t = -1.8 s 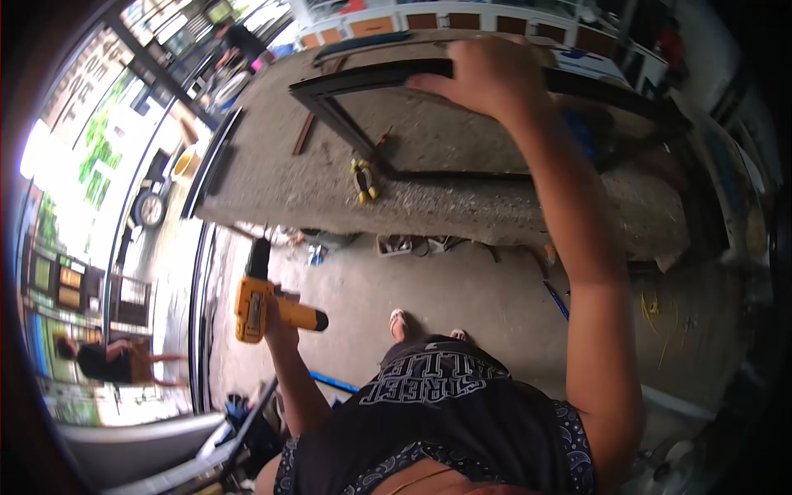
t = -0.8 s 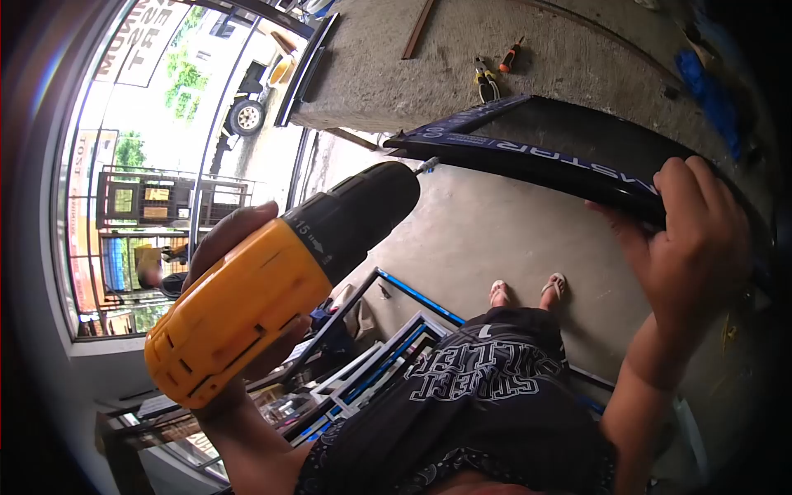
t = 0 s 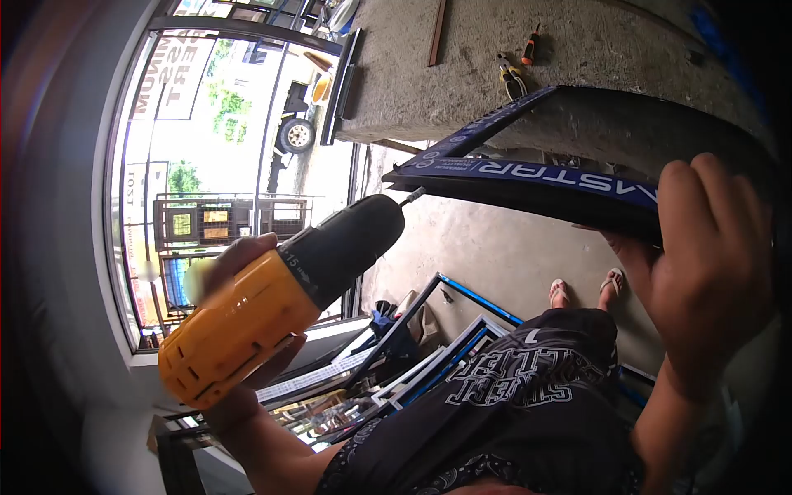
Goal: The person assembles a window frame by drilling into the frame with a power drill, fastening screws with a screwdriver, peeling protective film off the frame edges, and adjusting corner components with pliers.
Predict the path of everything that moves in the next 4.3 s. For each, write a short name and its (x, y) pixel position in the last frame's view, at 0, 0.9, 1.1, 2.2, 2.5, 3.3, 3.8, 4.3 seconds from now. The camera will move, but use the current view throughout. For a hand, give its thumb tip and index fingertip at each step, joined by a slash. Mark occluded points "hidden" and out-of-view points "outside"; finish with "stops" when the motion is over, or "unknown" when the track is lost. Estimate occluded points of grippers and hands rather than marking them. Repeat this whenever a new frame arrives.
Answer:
yellow cordless drill: (277, 287) (269, 288) (264, 284) (255, 269) (268, 266) (284, 257) (247, 234) (220, 205)
black window screen frame: (606, 155) (617, 144) (611, 133) (604, 131) (581, 131) (594, 142) (616, 64) (637, 33)
left hand: (300, 333)/(255, 243) (297, 327)/(257, 236) (296, 321)/(259, 233) (269, 311)/(220, 230) (208, 318)/(162, 272) (189, 309)/(151, 289) (198, 303)/(167, 263) (241, 263)/(237, 225)
right hand: (615, 220)/(676, 177) (580, 211)/(686, 205) (590, 208)/(693, 201) (586, 195)/(684, 181) (586, 191)/(687, 171) (599, 188)/(692, 169) (621, 104)/(686, 95) (676, 60)/(676, 55)

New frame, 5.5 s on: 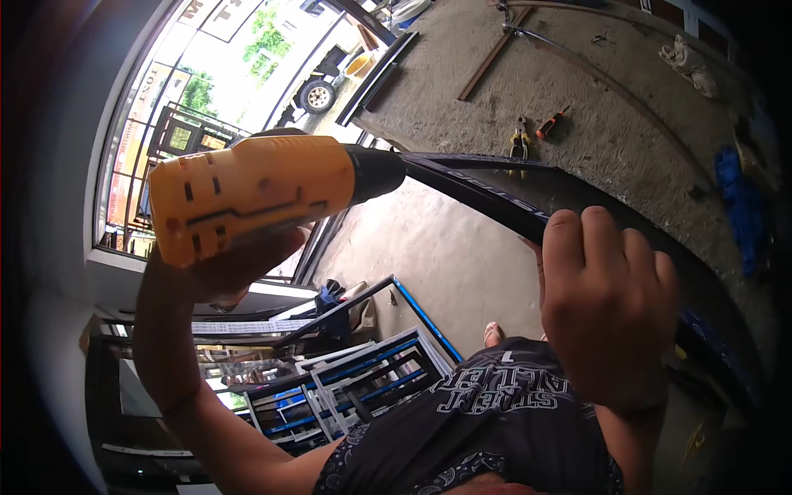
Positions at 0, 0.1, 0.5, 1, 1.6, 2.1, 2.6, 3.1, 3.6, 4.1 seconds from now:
yellow cordless drill: (272, 189) (271, 196) (262, 188) (268, 191) (399, 308) (431, 316) (463, 252) (444, 289) (461, 322) outside
black window screen frame: (582, 210) (587, 205) (583, 201) (585, 198) (523, 151) (506, 138) (504, 138) (666, 170) hidden hidden
left hand: (286, 249)/(287, 190) (287, 246)/(280, 190) (270, 237)/(264, 180) (263, 254)/(260, 180) (415, 313)/(413, 304) (430, 337)/(432, 332) (462, 259)/(464, 254) (456, 295)/(458, 288) (492, 338)/(485, 318) outside
right hand: (580, 243)/(588, 234) (581, 237)/(590, 230) (584, 226)/(590, 237) (592, 221)/(594, 239) (529, 193)/(579, 191) (527, 159)/(581, 156) (547, 137)/(576, 150) unknown

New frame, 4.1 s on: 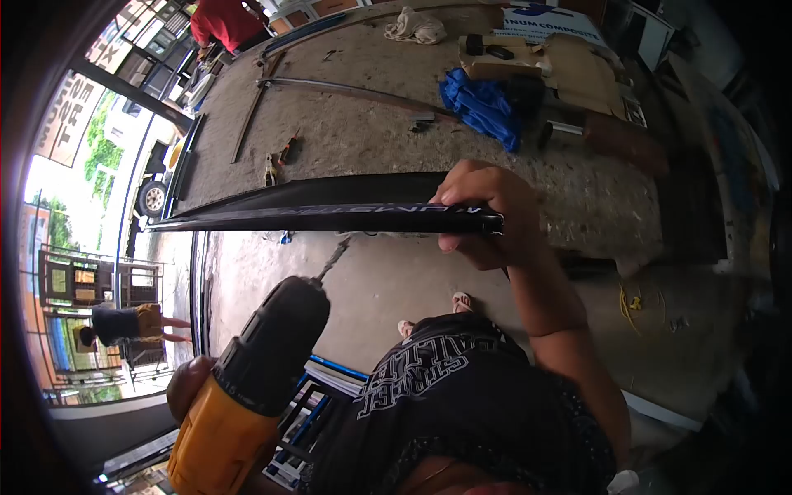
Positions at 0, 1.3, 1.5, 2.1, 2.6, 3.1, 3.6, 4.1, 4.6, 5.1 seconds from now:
yellow cordless drill: (245, 394) (279, 215) (308, 168) (311, 172) stops
black window screen frame: (340, 205) (361, 100) (368, 91) (285, 94) (284, 61) (306, 45) (270, 63) (247, 84) (271, 104) (242, 150)
yellow and black pliers: (272, 171) (272, 171) (272, 171) (270, 174) (177, 94) (175, 72) (158, 71) (185, 130) (254, 179) (255, 183)
left hand: (209, 386)/(177, 351) (286, 230)/(255, 201) (305, 187)/(289, 159) (275, 192)/(271, 190) (159, 147)/(144, 112) (138, 129)/(140, 87) (123, 128)/(126, 86) (174, 154)/(176, 142) (265, 196)/(267, 190) (300, 205)/(289, 194)
right hand: (427, 253)/(448, 196) (287, 2)/outside outside (253, 31)/outside (246, 38)/outside (258, 34)/outside (236, 55)/outside (227, 68)/(248, 9) (248, 47)/(257, 5) (179, 66)/(180, 47)

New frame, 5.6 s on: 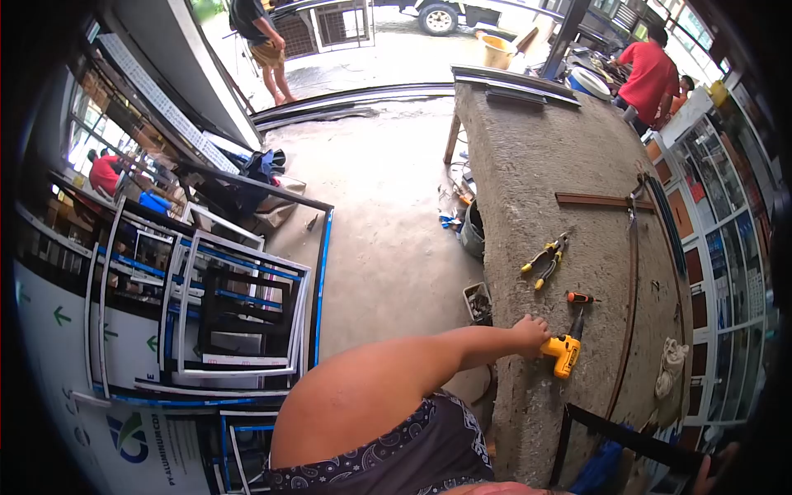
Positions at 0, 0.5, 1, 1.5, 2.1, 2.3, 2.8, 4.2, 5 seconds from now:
yellow cordless drill: (564, 353) (567, 354) (544, 362) (452, 354) (402, 439) (416, 451) (297, 389) (310, 372) (326, 405)
black window screen frame: (631, 468) (630, 477) outside (622, 494) outside outside outside (595, 453) (643, 454)
left hand: (538, 359)/(545, 336) (548, 356)/(561, 337) (520, 368)/(533, 346) (443, 385)/(445, 368) (419, 459)/(417, 445) (439, 452)/(431, 439) (333, 380)/(318, 364) (313, 389)/(308, 381) (326, 424)/(321, 415)

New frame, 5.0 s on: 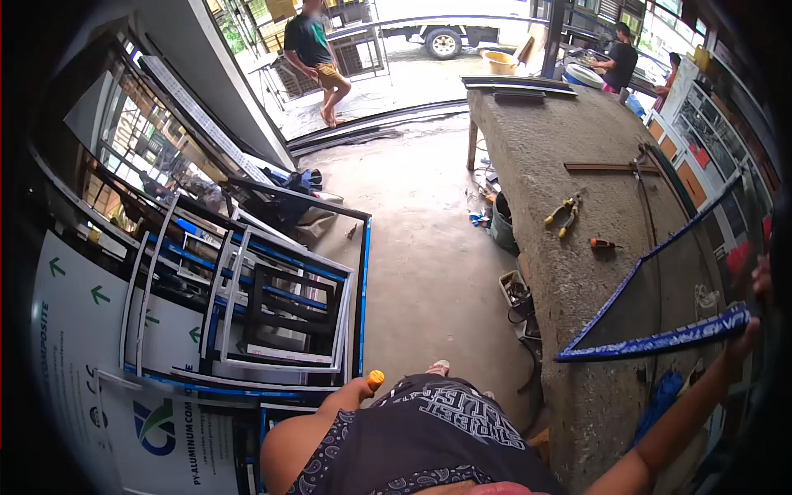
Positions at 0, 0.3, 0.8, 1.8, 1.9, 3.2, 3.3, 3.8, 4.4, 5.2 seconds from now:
yellow cordless drill: (375, 379) (413, 363) (410, 414) (514, 396) (533, 427) (652, 469) (665, 465) (679, 461) (686, 468) (691, 461)
black window screen frame: (687, 285) (702, 310) (695, 340) (709, 338) (713, 341) (725, 347) (725, 347) (723, 347) (729, 347) (729, 343)
left hand: (374, 399)/(369, 391) (417, 385)/(410, 374) (421, 423)/(406, 426) (534, 409)/(515, 372) (555, 438)/(539, 389) (653, 469)/(666, 431) (660, 475)/(683, 432) (667, 471)/(703, 428) (669, 480)/(705, 433) (673, 478)/(709, 429)
right hand: (753, 317)/(754, 281) (753, 330)/(756, 295) (755, 365)/(757, 318) unknown

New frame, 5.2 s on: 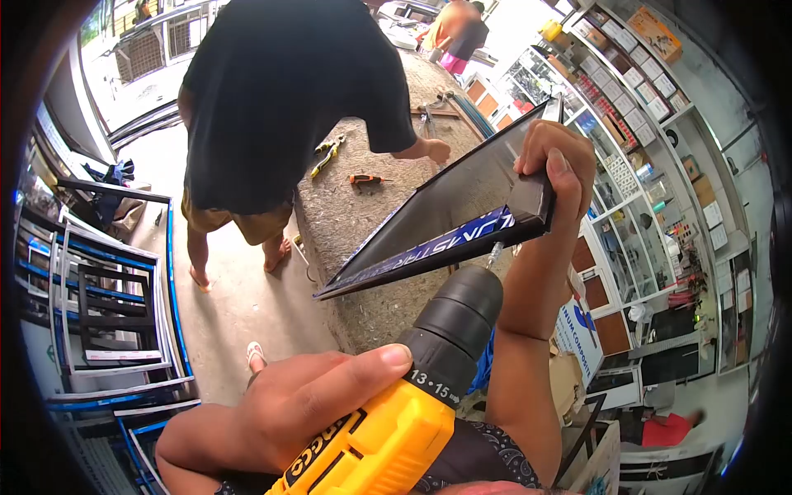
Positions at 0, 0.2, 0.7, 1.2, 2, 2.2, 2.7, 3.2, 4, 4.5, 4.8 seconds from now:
yellow cordless drill: (398, 408) (397, 407) (382, 403) (384, 399) (343, 361) (304, 363) (273, 311) (259, 309) (271, 348) (245, 338) (254, 341)
black window screen frame: (452, 210) (451, 210) (453, 212) (463, 216) (450, 203) (460, 172) (448, 145) (472, 140) (479, 165) (455, 203) (465, 175)
left hand: (389, 435)/(395, 345) (386, 435)/(395, 346) (401, 431)/(394, 343) (395, 421)/(392, 331) (387, 384)/(366, 284) (339, 396)/(341, 253) (305, 349)/(290, 229) (294, 389)/(300, 239) (298, 379)/(272, 250) (255, 353)/(238, 301) (266, 355)/(254, 326)
right hand: (551, 161)/(539, 169) (549, 164)/(540, 169) (551, 168)/(541, 171) (552, 167)/(545, 172) (539, 135)/(531, 150) (523, 113)/(518, 133) (487, 81)/(487, 94) (506, 90)/(502, 108) (520, 111)/(515, 128) (536, 140)/(527, 151) (533, 144)/(536, 152)

